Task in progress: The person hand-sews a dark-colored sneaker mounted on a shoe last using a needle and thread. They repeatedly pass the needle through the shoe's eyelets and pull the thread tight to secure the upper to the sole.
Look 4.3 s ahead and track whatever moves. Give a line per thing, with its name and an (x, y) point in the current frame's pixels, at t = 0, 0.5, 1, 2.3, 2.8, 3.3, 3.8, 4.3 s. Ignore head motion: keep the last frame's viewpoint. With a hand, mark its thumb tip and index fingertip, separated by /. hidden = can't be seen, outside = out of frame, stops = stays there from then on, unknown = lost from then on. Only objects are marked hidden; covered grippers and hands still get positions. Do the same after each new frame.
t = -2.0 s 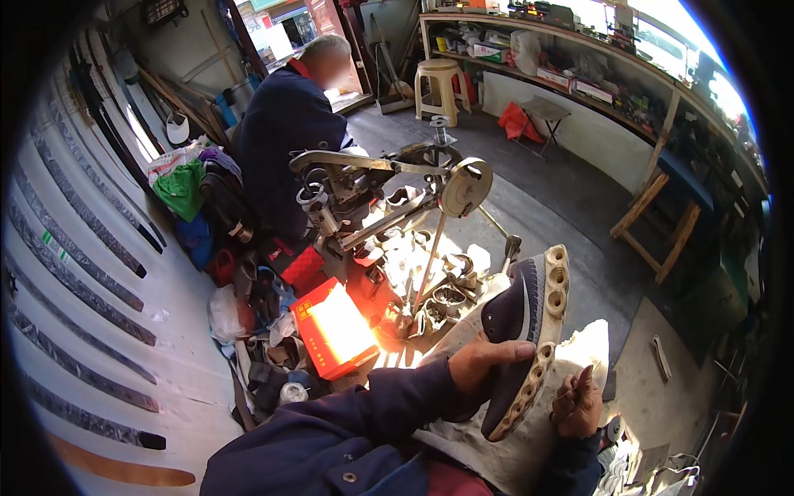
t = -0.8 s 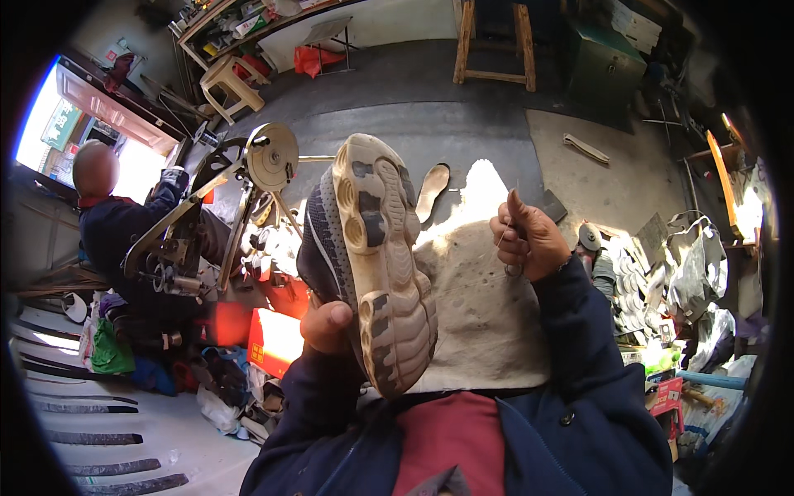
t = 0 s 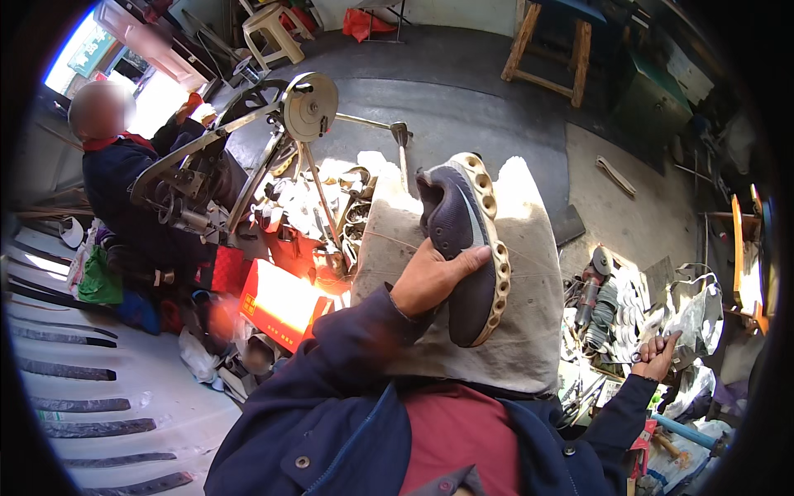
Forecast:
dark sneaker with cream sole: (466, 246) (464, 261) (463, 268) (466, 226) (434, 227) (431, 255) (437, 252) (448, 239)
metal stitching awl: (659, 345) (512, 277) (516, 282) (549, 352) (536, 326) (518, 276) (516, 268) (645, 329)
tan sewing thread: hidden (389, 249) (391, 266) hidden hidden hidden hidden hidden
left hand: (485, 248)/(486, 238) (462, 286)/(469, 268) (339, 263)/(338, 253) (488, 236)/(489, 221) (405, 182)/(434, 178) (395, 225)/(449, 232) (380, 221)/(454, 229) (470, 256)/(471, 244)
right hand: (677, 330)/(664, 339) (485, 287)/(506, 249) (481, 289)/(504, 260) (525, 341)/(517, 337) (515, 311)/(501, 314) (503, 253)/(498, 257) (495, 257)/(490, 263) (662, 320)/(654, 317)

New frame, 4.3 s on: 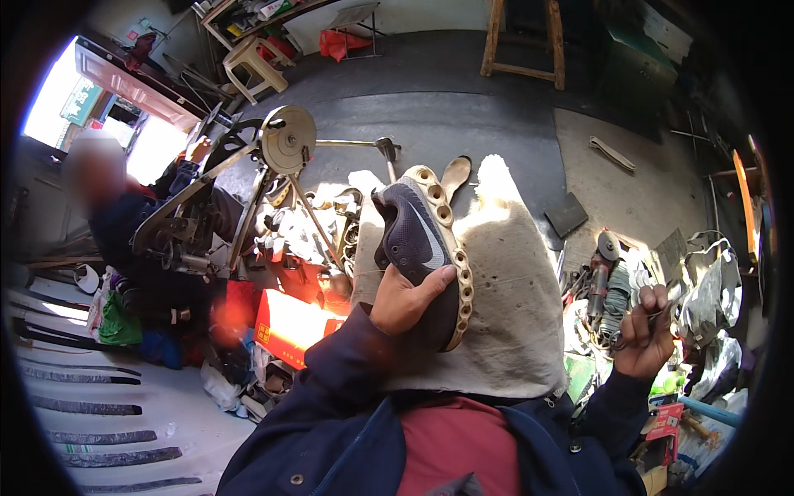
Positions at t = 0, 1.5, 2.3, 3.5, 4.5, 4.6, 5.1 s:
dark sneaker with cream sole: (426, 254) (449, 262) (466, 274) (462, 259) (459, 270) stops
metal stitching awl: (651, 319) (506, 315) (515, 294) hidden (504, 289) (503, 290) (507, 296)
left hand: (450, 269)/(451, 256) (471, 292)/(470, 263) (484, 300)/(489, 293) (484, 298)/(490, 282) (449, 294)/(463, 279) (461, 302)/(475, 286) (459, 310)/(471, 297)
right hand: (669, 306)/(660, 304) (516, 322)/(495, 292) (512, 295)/(499, 291) (510, 294)/(506, 288) (506, 300)/(510, 289) (507, 300)/(510, 289) (494, 312)/(513, 291)

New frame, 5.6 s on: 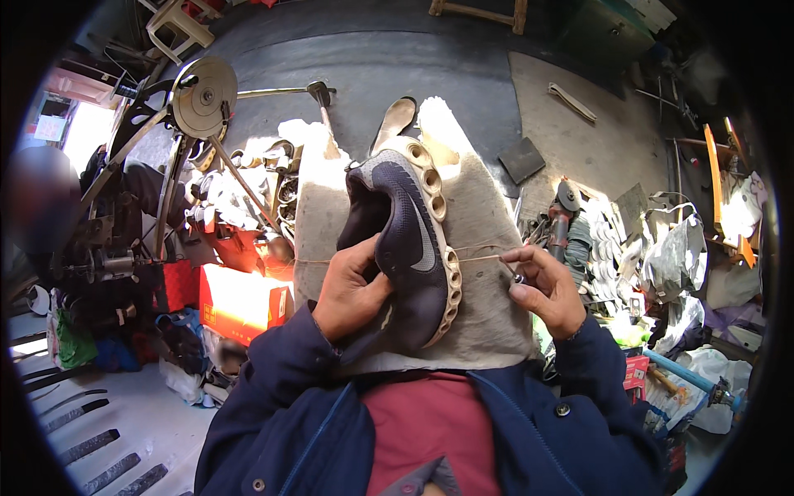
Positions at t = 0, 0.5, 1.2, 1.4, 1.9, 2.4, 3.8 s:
metal stitching awl: (519, 278) (523, 274) (481, 270) (465, 294) (619, 245) (508, 269) (461, 300)
tan sewing thread: (480, 258) (477, 256) (466, 256) (479, 248) (477, 244) (469, 257) (493, 244)
left hand: (405, 265)/(414, 253) (389, 274)/(406, 258) (407, 300)/(417, 294) (437, 279)/(447, 265) (430, 250)/(428, 246) (380, 239)/(392, 237) (217, 251)/(214, 250)
right hand: (503, 286)/(498, 257) (496, 280)/(508, 268) (465, 286)/(473, 270) (477, 297)/(461, 273) (626, 238)/(608, 229) (486, 269)/(491, 269) (439, 297)/(462, 297)

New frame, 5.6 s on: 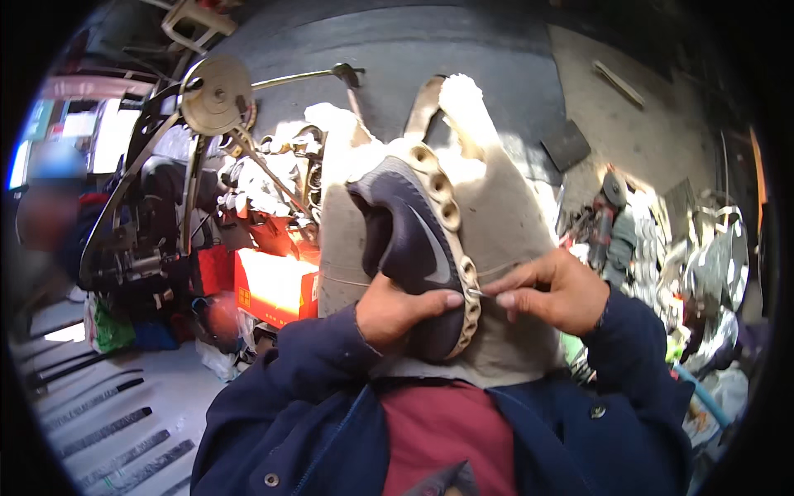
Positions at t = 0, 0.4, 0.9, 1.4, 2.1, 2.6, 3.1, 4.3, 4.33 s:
dark sneaker with cream sole: (422, 252) (447, 224) (440, 240) (424, 252) (420, 252) (420, 252) (422, 256) (416, 251) (416, 248)
metal stitching awl: (489, 295) (490, 293) (492, 291) (493, 289) (497, 282) (507, 285) (531, 328) (492, 334) (493, 331)
tan sewing thread: (494, 269) (494, 269) (428, 293) (331, 324) (326, 275) (334, 275) (501, 286) stops
left hand: (458, 302)/(457, 257) (481, 287)/(483, 259) (453, 295)/(460, 283) (297, 291)/(316, 305) (434, 290)/(452, 273) (433, 293)/(449, 283) (430, 283)/(439, 272) (460, 309)/(471, 296) (459, 308)/(469, 295)
right hand: (507, 301)/(490, 294) (499, 284)/(490, 278) (507, 284)/(497, 275) (492, 294)/(491, 285) (487, 292)/(497, 283) (485, 299)/(534, 281) (544, 343)/(517, 293) (498, 338)/(489, 311) (499, 336)/(490, 309)

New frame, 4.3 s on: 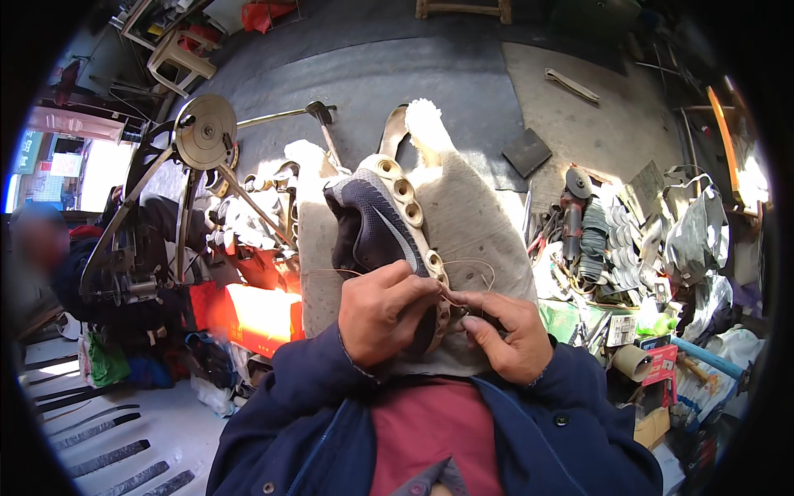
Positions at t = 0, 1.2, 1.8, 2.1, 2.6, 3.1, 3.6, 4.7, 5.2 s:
metal stitching awl: (466, 314) (513, 261) (453, 313) (462, 308) (458, 303) (464, 302) (528, 265) (477, 325) (468, 298)
tan sewing thread: (469, 268) (463, 279) (464, 278) (321, 264) (322, 293) (325, 280) (471, 282) (478, 277) (478, 277)
left hand: (432, 295)/(438, 281) (421, 267)/(422, 261) (377, 256)/(391, 257) (241, 217)/(259, 209) (253, 243)/(266, 240) (266, 254)/(246, 227) (419, 323)/(416, 275) (434, 302)/(428, 265) (437, 305)/(434, 268)
right hand: (474, 318)/(460, 293) (498, 266)/(495, 289) (433, 315)/(448, 315) (436, 312)/(455, 313) (433, 304)/(455, 308) (439, 306)/(455, 307) (501, 271)/(498, 260) (486, 334)/(462, 299) (484, 301)/(464, 297)

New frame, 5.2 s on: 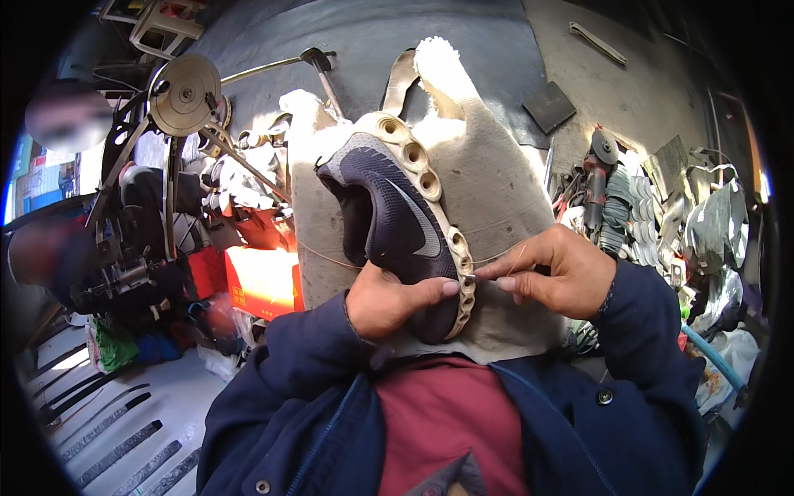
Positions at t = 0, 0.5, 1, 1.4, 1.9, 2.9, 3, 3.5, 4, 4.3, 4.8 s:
dark sneaker with cream sole: (399, 228) (404, 224) (426, 221) (414, 177) (416, 187) (413, 177) (417, 172) (411, 174) (408, 175) (401, 183) (419, 171)
metal stitching awl: (490, 280) (481, 281) (493, 271) (493, 237) (493, 233) hidden hidden hidden hidden hidden hidden
left hand: (455, 288)/(451, 241) (452, 285)/(449, 237) (471, 280)/(465, 246) (458, 251)/(458, 219) (356, 236)/(359, 237) (450, 233)/(455, 213) (449, 231)/(454, 209) (445, 229)/(454, 221) (439, 244)/(449, 228) (436, 242)/(443, 225) (447, 230)/(461, 207)
right hand: (508, 286)/(485, 278) (495, 282)/(479, 275) (498, 276)/(494, 271) (494, 248)/(484, 239) (491, 241)/(485, 232) (488, 226)/(496, 219) (488, 224)/(497, 222) (490, 230)/(493, 222) (491, 232)/(496, 225) stops

